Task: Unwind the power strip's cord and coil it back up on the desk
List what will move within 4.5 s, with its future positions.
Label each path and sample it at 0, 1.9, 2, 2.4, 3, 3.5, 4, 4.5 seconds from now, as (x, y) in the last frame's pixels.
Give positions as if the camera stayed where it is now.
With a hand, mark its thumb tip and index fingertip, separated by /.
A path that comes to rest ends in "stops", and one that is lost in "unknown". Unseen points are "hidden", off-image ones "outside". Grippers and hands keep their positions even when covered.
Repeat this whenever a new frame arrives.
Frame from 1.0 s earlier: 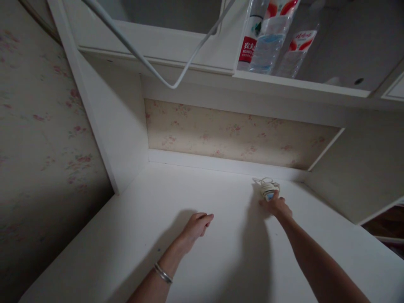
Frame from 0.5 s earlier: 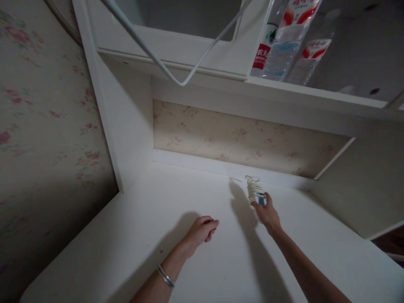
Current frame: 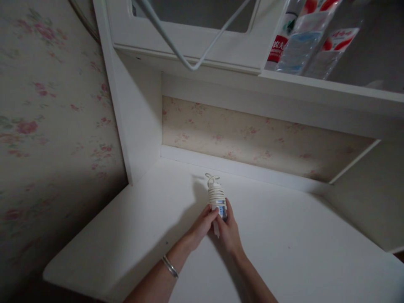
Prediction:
white power strip with blue sockets and cord: (218, 203) (223, 232) (223, 232) (222, 236) (213, 216) (215, 219) (217, 222) (212, 213)
left hand: (221, 210)/(223, 205) (226, 227)/(230, 226) (225, 226)/(230, 225) (226, 233)/(229, 231) (216, 211)/(218, 212) (217, 214)/(222, 214) (221, 219)/(223, 217) (213, 208)/(217, 208)

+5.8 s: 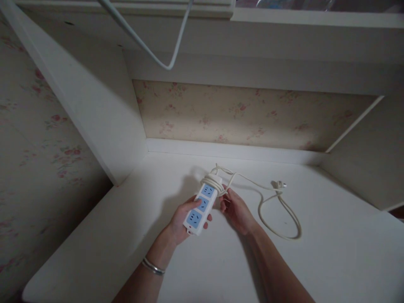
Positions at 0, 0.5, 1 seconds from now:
white power strip with blue sockets and cord: (203, 205) (206, 211) (211, 219)
left hand: (202, 200)/(208, 198) (205, 206)/(213, 204) (210, 218)/(217, 214)
right hand: (229, 189)/(221, 187) (230, 189)/(227, 194) (259, 183)/(256, 183)

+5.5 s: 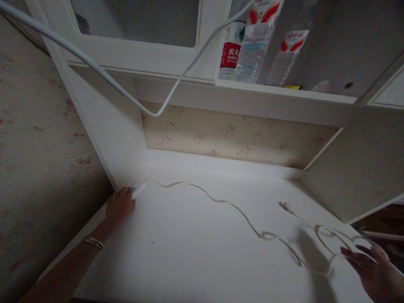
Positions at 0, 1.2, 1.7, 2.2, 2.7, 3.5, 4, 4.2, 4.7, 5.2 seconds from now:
white power strip with blue sockets and cord: (129, 193) (126, 198) (124, 198) (128, 204) (127, 204) (127, 205) (127, 207) (127, 208) (131, 209) (131, 210)
left hand: (136, 200)/(135, 191) (222, 188)/(220, 184) (185, 183)/(185, 182) (165, 200)/(169, 193) (166, 202)/(171, 196) (173, 200)/(174, 196) (170, 202)/(174, 194) (172, 204)/(174, 198) (180, 210)/(179, 205) (179, 207)/(178, 210)
right hand: (363, 237)/(356, 242) (225, 256)/(221, 270) (264, 249)/(257, 244) (291, 233)/(294, 231) (301, 232)/(300, 234) (300, 225)/(301, 223) (306, 228)/(308, 223) (260, 224)/(257, 223) (209, 212)/(207, 198) unknown

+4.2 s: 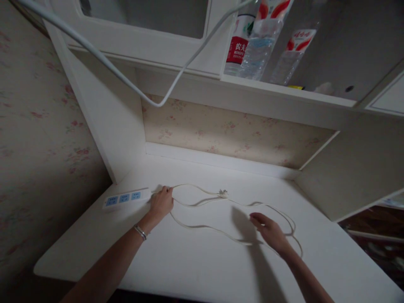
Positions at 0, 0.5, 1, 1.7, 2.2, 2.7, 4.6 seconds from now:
left hand: (170, 197)/(172, 191) (177, 203)/(177, 198) (177, 200)/(176, 203) (176, 199)/(173, 204) (182, 204)/(178, 208) (178, 200)/(177, 202) (171, 171)/(174, 175)
right hand: (254, 218)/(251, 217) (205, 206)/(204, 192) unknown

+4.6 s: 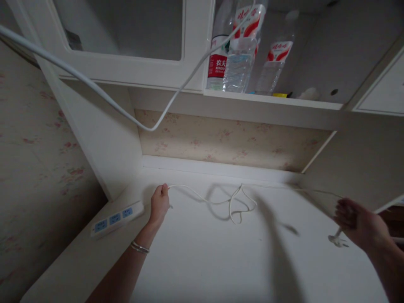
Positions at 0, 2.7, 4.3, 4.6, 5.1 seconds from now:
left hand: (166, 186)/(169, 190) (227, 227)/(230, 221) (165, 203)/(168, 203) (163, 206)/(164, 202) (166, 211)/(163, 206)
right hand: (343, 194)/(346, 208) (274, 189)/(278, 190) (287, 237)/(288, 240) (288, 250)/(287, 250) (300, 228)/(301, 230)

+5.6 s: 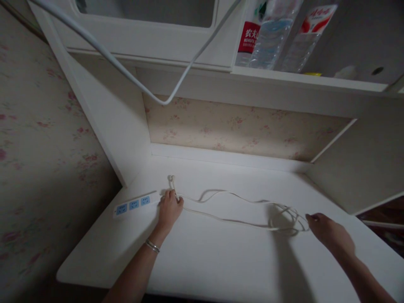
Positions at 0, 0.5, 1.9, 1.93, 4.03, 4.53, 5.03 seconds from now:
white power strip with blue sockets and cord: (136, 205) (134, 204) (144, 201) (145, 201) (138, 197) (139, 197) (148, 201)
left hand: (179, 197)/(176, 195) (174, 201)/(173, 190) (183, 200)/(184, 195) (184, 200)/(184, 196) (203, 184)/(199, 193) (205, 188)/(208, 193) (222, 203)/(225, 203)

